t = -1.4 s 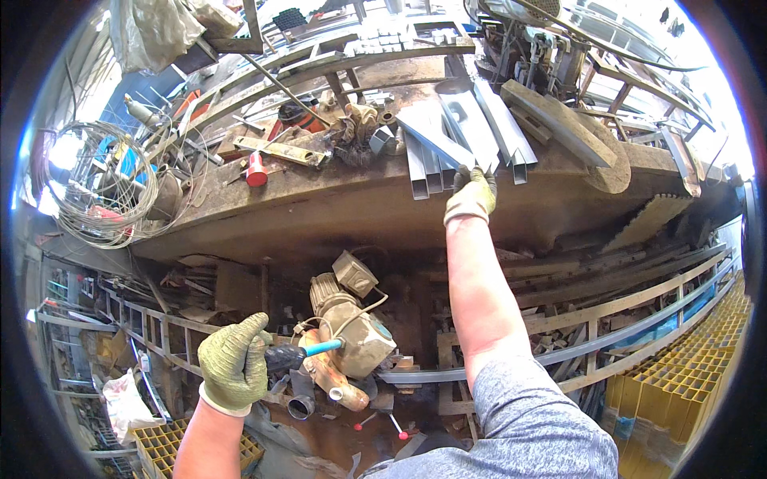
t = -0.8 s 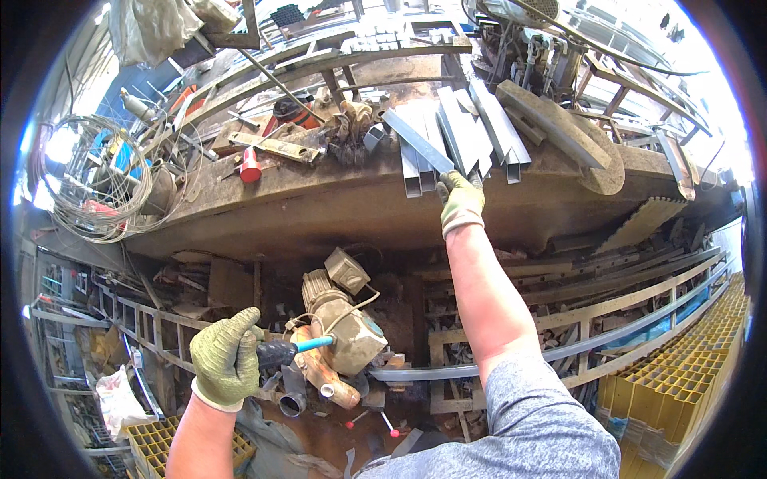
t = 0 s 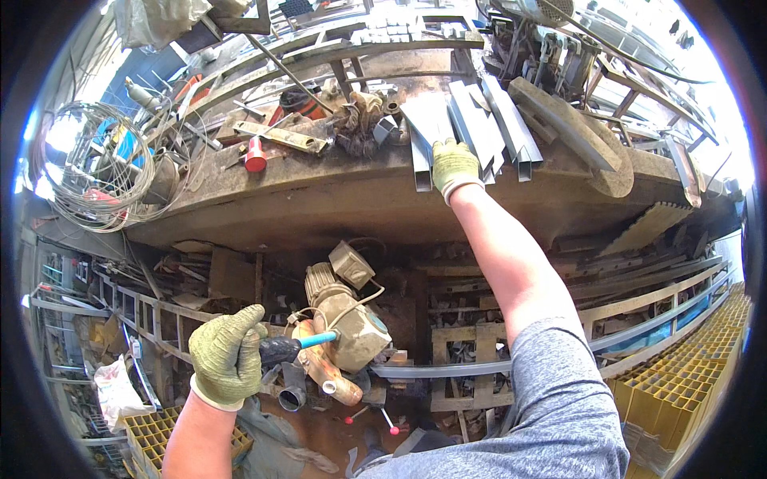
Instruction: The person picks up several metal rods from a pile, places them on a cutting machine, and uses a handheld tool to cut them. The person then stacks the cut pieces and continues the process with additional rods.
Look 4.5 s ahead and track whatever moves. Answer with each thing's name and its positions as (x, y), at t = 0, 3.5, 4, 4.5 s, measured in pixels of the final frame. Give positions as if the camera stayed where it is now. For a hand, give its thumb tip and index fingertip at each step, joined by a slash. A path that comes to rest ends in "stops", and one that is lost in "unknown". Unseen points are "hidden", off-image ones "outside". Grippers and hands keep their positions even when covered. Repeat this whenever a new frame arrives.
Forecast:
short square steel tube: hidden hidden (487, 421) (500, 407)
right hand: (442, 159)/(441, 150) (453, 389)/(457, 390) (493, 421)/(500, 416) (508, 412)/(515, 404)

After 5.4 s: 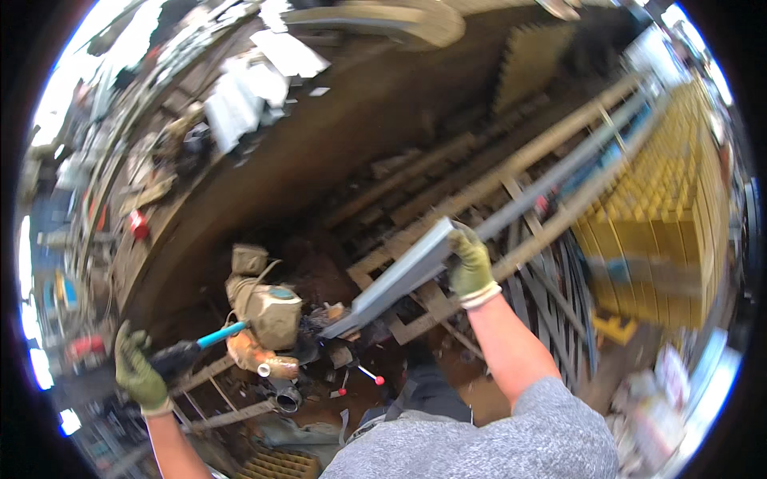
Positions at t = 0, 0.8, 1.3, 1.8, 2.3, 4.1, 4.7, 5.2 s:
short square steel tube: (401, 275) (220, 136) (221, 133) (228, 129) (228, 129) hidden hidden hidden
left hand: (127, 345)/(124, 327) (123, 351)/(124, 340) (125, 345)/(126, 334) (130, 344)/(130, 325) (126, 318)/(123, 299) (400, 478)/(391, 472) (506, 459)/(499, 455) (628, 424)/(627, 419)
right hand: (449, 232)/(440, 220) (165, 107)/(191, 83) (199, 122)/(198, 105) (312, 267)/(302, 254) (502, 375)/(505, 369) outside outside outside

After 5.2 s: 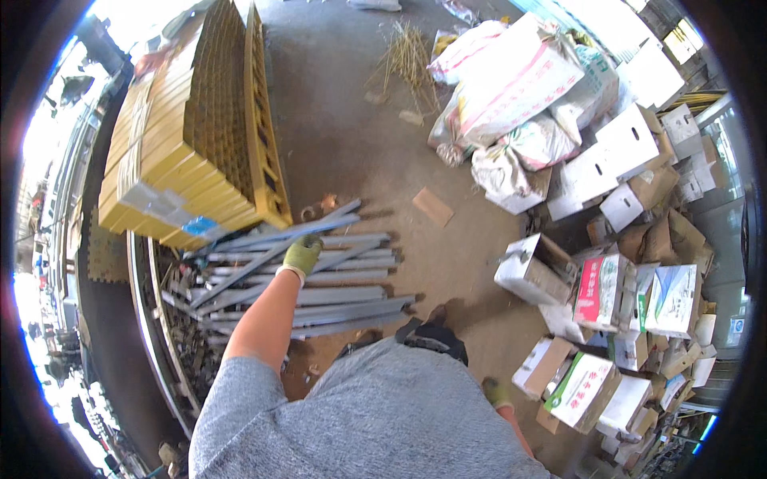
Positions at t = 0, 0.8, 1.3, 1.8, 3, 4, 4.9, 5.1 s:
left hand: (319, 246)/(319, 243) (367, 227)/(365, 233) (313, 47)/(306, 52) (309, 52)/(307, 64) outside outside outside outside
right hand: (488, 377)/(488, 380) (507, 120)/(508, 124) (457, 69)/(459, 77) (374, 6)/(374, 10) outside outside outside outside

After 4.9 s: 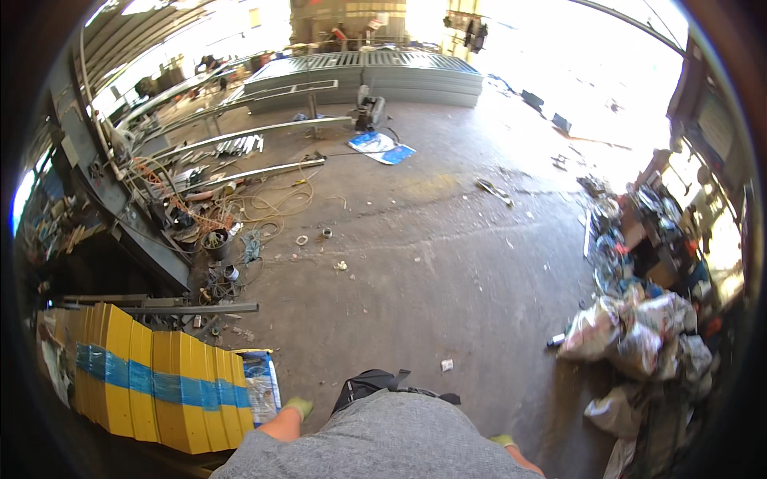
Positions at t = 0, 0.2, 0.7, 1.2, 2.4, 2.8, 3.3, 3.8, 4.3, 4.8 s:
left hand: (313, 404)/(307, 405) (323, 394)/(319, 397) (413, 170)/(407, 173) (413, 205)/(409, 215) (382, 132)/(382, 138) (324, 100)/(322, 106) (316, 109)/(317, 113) (282, 111)/(284, 115) (228, 112)/(228, 116) (223, 127)/(225, 130)
right hand: (486, 436)/(487, 439) (519, 331)/(519, 331) (512, 267)/(513, 274) (502, 169)/(503, 174) (396, 87)/(396, 89) (369, 89)/(370, 92) (323, 85)/(323, 88) (280, 88)/(280, 91) (246, 95)/(247, 98) (214, 106)/(215, 108)

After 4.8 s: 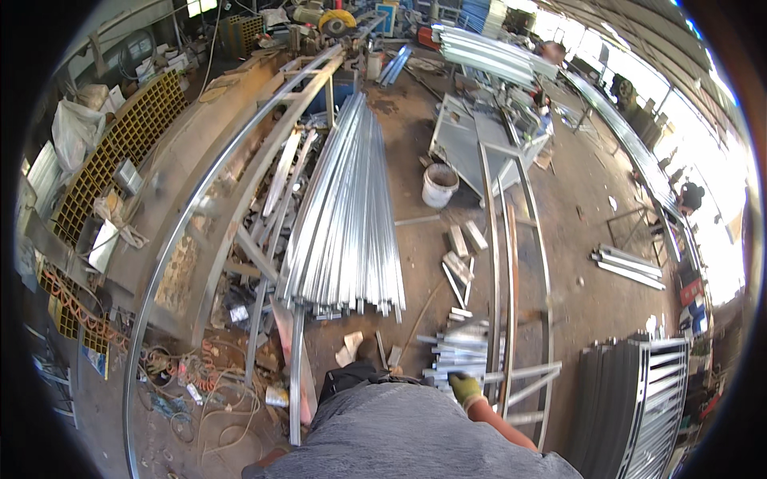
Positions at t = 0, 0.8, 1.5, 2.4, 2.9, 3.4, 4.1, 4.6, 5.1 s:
long square steel tube: (186, 213) (186, 213) (186, 213) (186, 213) (335, 26) (338, 15) (339, 18) (339, 18) (343, 13)
left hand: (302, 426)/(297, 429) (385, 174)/(376, 178) (368, 138)/(361, 144) (342, 47)/(334, 43) (324, 52)/(318, 50) (333, 44)/(326, 44) (333, 46)/(325, 45) (335, 47)/(328, 47) (336, 39)/(329, 38)
right hand: (449, 376)/(449, 374) (465, 199)/(464, 202) (452, 108)/(451, 111) (431, 55)/(430, 56) (424, 49)/(425, 51) (398, 39)/(397, 41) (388, 38)/(386, 41) (387, 39)/(387, 41) (382, 41)/(381, 43)

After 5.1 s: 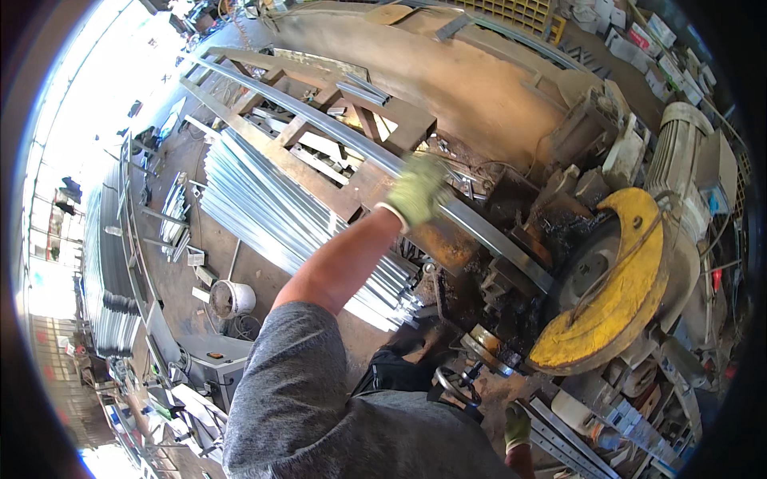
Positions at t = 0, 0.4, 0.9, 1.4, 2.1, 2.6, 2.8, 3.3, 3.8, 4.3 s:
long square steel tube: (342, 134) (374, 128) (476, 188) (475, 190) (524, 264) stops
metal vise handwheel: (455, 389) (455, 389) (455, 389) (451, 364) (463, 364) (471, 383) (452, 373) (458, 383) stops
left hand: (440, 194)/(440, 168) (403, 149)/(389, 142) (431, 147)/(414, 142) (436, 152)/(422, 134) (473, 387)/(465, 374) (473, 393)/(469, 385) (469, 386)/(463, 381) (466, 393)/(451, 381) (446, 350)/(446, 351) (470, 366)/(451, 369)
right hand: (509, 411)/(507, 407) (491, 415)/(493, 409) (476, 389)/(486, 373) (464, 375)/(471, 363) (496, 426)/(498, 421) (536, 434)/(537, 428) (531, 435)/(532, 429) (533, 422)/(534, 414) (478, 412)/(484, 390) (466, 391)/(471, 376)

